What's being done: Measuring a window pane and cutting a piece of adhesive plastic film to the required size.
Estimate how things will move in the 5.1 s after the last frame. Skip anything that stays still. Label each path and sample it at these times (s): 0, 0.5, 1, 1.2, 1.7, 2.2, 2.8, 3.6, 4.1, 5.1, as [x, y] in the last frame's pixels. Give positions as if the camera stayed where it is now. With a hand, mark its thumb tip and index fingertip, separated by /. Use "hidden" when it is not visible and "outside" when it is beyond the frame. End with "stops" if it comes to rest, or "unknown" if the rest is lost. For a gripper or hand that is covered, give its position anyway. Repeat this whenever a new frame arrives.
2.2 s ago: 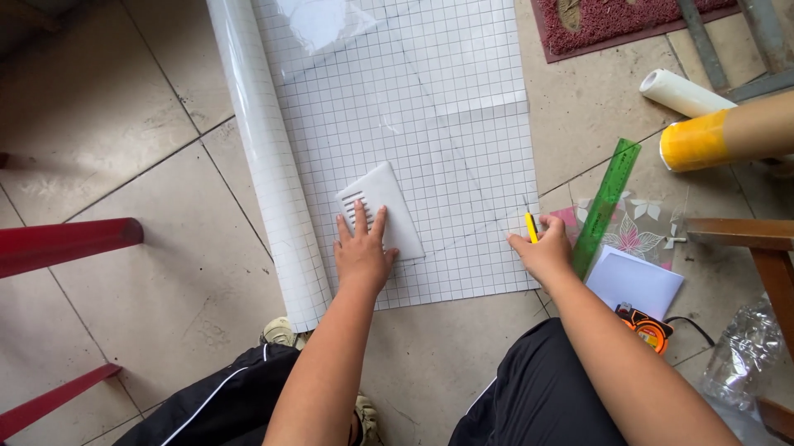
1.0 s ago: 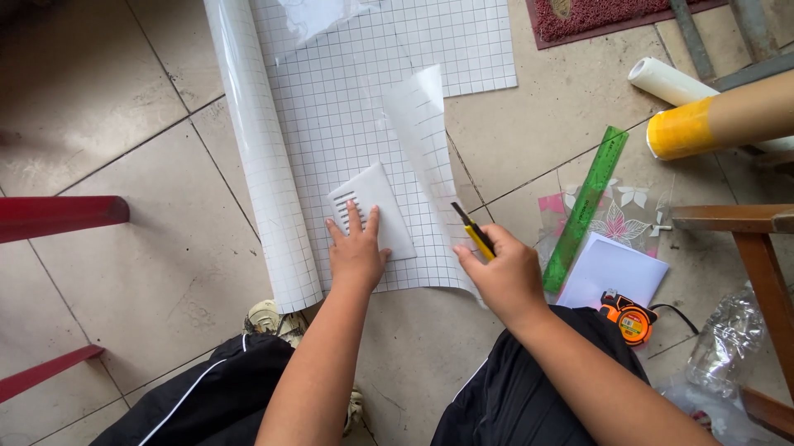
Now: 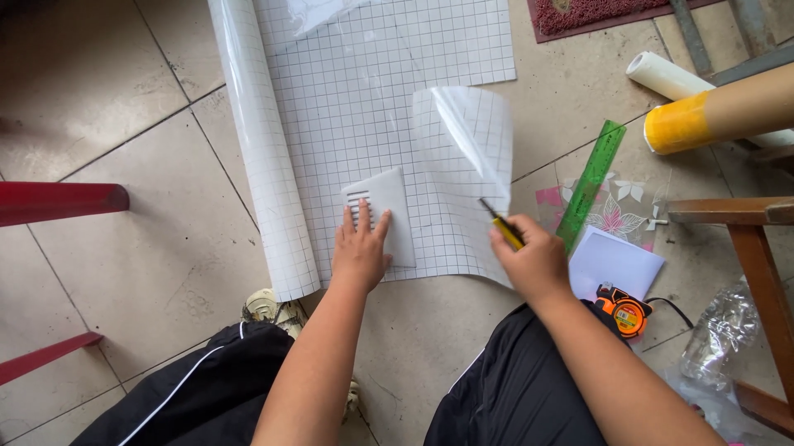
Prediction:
yellow utility knife: [505, 229] [544, 232] [554, 230] [560, 234] [563, 238] [569, 246] [588, 272] [554, 269] [555, 260] [544, 261]
white plastic squeegee: [378, 216] [398, 243] [398, 243] [398, 243] [409, 244] [411, 248] [411, 248] [414, 258] [417, 254] [423, 257]
roll of grid-backed adhesive film: [258, 151] [258, 151] [265, 153] [272, 163] [278, 192] [267, 156] [260, 157] [330, 229] stops
rectangular piece of grid-backed film: [464, 177] [476, 181] [483, 191] [492, 196] [494, 193] [495, 198] [492, 205] [494, 214] [492, 206] [488, 206]
left hand: [387, 255]/[385, 212] [316, 239]/[267, 215] [309, 283]/[262, 258] [326, 288]/[270, 259] [421, 271]/[416, 222] [382, 272]/[357, 228] [327, 291]/[274, 263] [423, 285]/[420, 237] [439, 289]/[433, 239] [443, 289]/[436, 239]
right hand: [496, 233]/[504, 227] [523, 247]/[535, 243] [537, 247]/[546, 240] [543, 249]/[555, 240] [554, 253]/[563, 245] [553, 263]/[556, 255] [554, 284]/[564, 281] [541, 290]/[571, 257] [533, 274]/[562, 264] [514, 275]/[542, 265]

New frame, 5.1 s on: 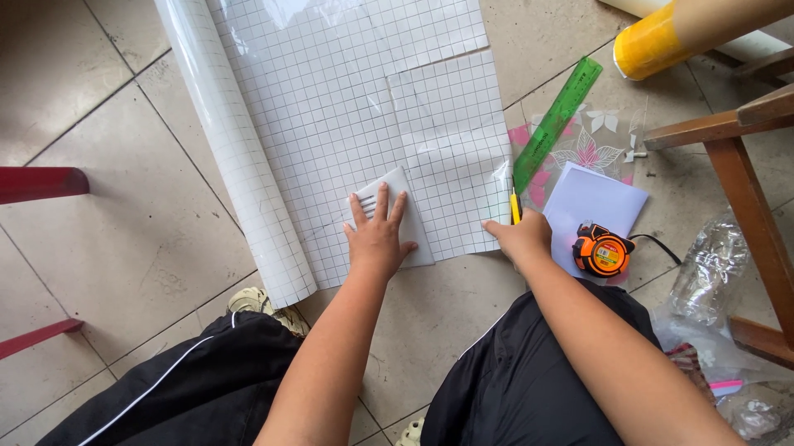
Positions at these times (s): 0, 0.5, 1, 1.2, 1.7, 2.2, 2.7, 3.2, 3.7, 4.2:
yellow utility knife: [515, 208] [509, 225] [532, 212] [536, 212] [536, 207] stops
right hand: [484, 225]/[515, 213] [490, 231]/[498, 226] [517, 218]/[525, 223] [522, 218]/[531, 220] [522, 213]/[534, 207] [524, 213]/[535, 205] [524, 212]/[534, 206] [527, 211]/[537, 202] stops

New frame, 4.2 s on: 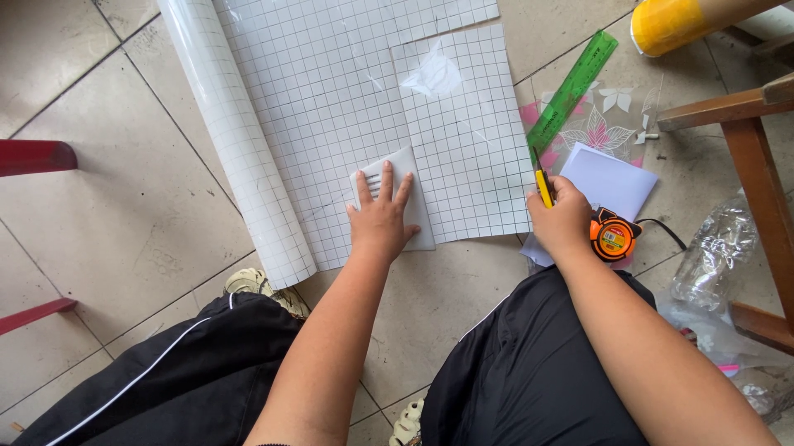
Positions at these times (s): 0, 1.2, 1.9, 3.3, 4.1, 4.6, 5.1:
yellow utility knife: [543, 187] [426, 186] [417, 179] [422, 194] [437, 251] [445, 225] [427, 186]
right hand: [534, 191]/[543, 184] [437, 201]/[430, 176] [426, 193]/[422, 168] [435, 217]/[429, 192] [454, 278]/[445, 252] [451, 239]/[446, 216] [437, 199]/[431, 174]

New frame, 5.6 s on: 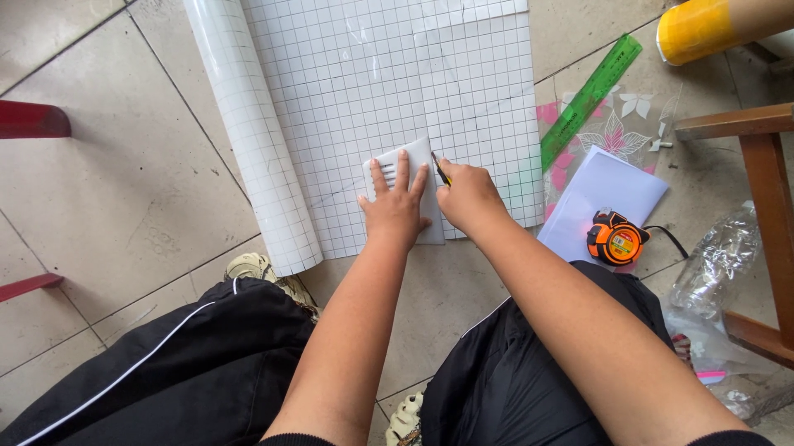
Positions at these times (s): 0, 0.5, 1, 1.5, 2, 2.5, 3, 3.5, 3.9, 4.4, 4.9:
yellow utility knife: [443, 175] [448, 225] [455, 252] [451, 188] [442, 167] [443, 183] [452, 247] [456, 190] [442, 162] [447, 206] [454, 247]
right hand: [451, 188]/[446, 162] [464, 254]/[457, 227] [469, 278]/[461, 253] [462, 203]/[453, 179] [451, 182]/[445, 157] [454, 199]/[448, 174] [468, 276]/[460, 250] [464, 202]/[456, 179] [450, 175]/[445, 151] [459, 230]/[454, 202] [471, 276]/[463, 251]

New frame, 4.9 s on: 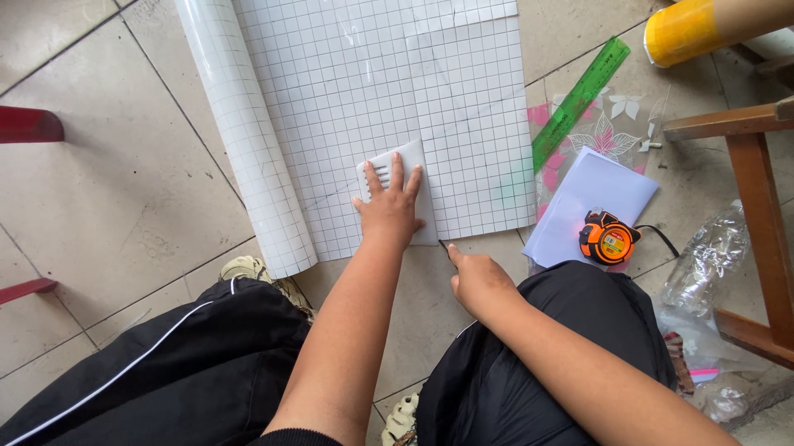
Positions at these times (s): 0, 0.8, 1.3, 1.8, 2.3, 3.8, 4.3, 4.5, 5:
yellow utility knife: [447, 250] [441, 165] [434, 170] [446, 245] [555, 171] [579, 144] [566, 186] [560, 187] [545, 185]
white plastic squeegee: [398, 191] [398, 192] [398, 194] [399, 193] [398, 192] [387, 175] [368, 169] stops
rectangular piece of grid-backed film: [473, 126] [473, 126] [473, 126] [473, 126] [473, 126] [510, 172] [435, 156] stops
left hand: [419, 225]/[417, 171] [418, 226]/[416, 171] [417, 226]/[415, 172] [418, 226]/[416, 171] [418, 226]/[416, 171] [413, 133]/[423, 161] [394, 170]/[415, 172] [375, 173]/[404, 176] [355, 183]/[387, 185]
right hand: [464, 279]/[456, 254] [450, 180]/[444, 154] [447, 185]/[438, 161] [464, 271]/[454, 246] [529, 185]/[543, 179] [562, 165]/[548, 155] [564, 178]/[558, 174] [562, 169]/[545, 180] [548, 170]/[541, 212]

